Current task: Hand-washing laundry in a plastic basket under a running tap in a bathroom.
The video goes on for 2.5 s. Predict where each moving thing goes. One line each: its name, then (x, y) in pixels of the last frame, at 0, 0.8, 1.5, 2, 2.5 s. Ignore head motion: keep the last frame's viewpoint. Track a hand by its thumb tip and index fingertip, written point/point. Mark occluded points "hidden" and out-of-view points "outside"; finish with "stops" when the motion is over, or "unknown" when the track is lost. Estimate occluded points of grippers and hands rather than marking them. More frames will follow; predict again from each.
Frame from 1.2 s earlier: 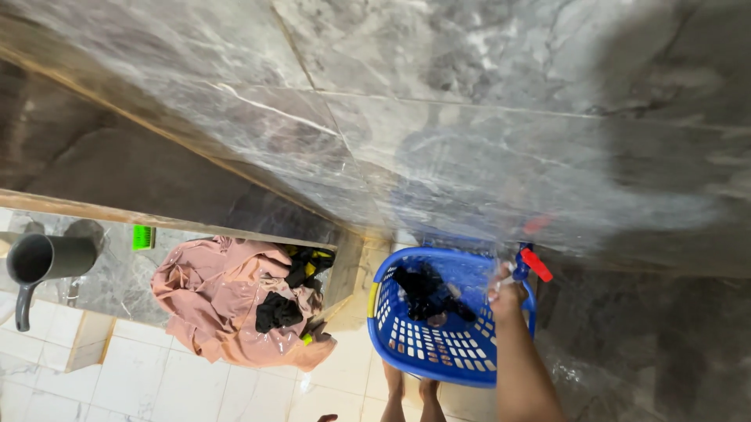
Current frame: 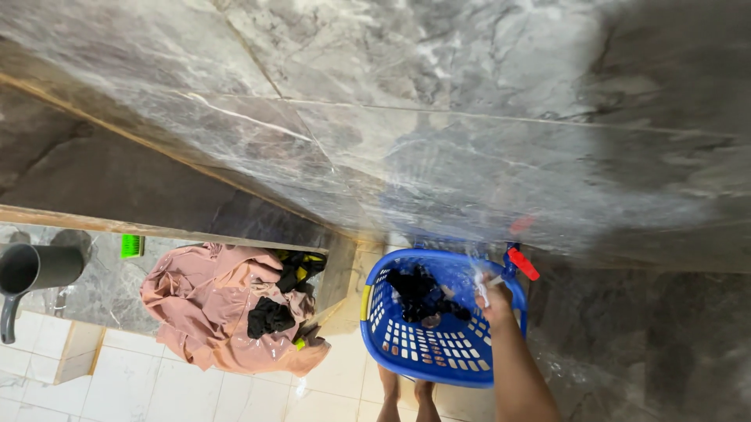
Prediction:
small white cloth: (483, 290) (483, 277) (488, 285) (500, 316) (480, 319)
left hand: (395, 340)/(384, 336) (391, 339)/(382, 336) (389, 341)/(386, 336) (394, 355)/(390, 344) (328, 380)/(315, 368)
right hand: (483, 272)/(481, 276) (479, 267)/(483, 265) (486, 267)/(489, 255) (497, 299)/(503, 304) (480, 298)/(484, 299)

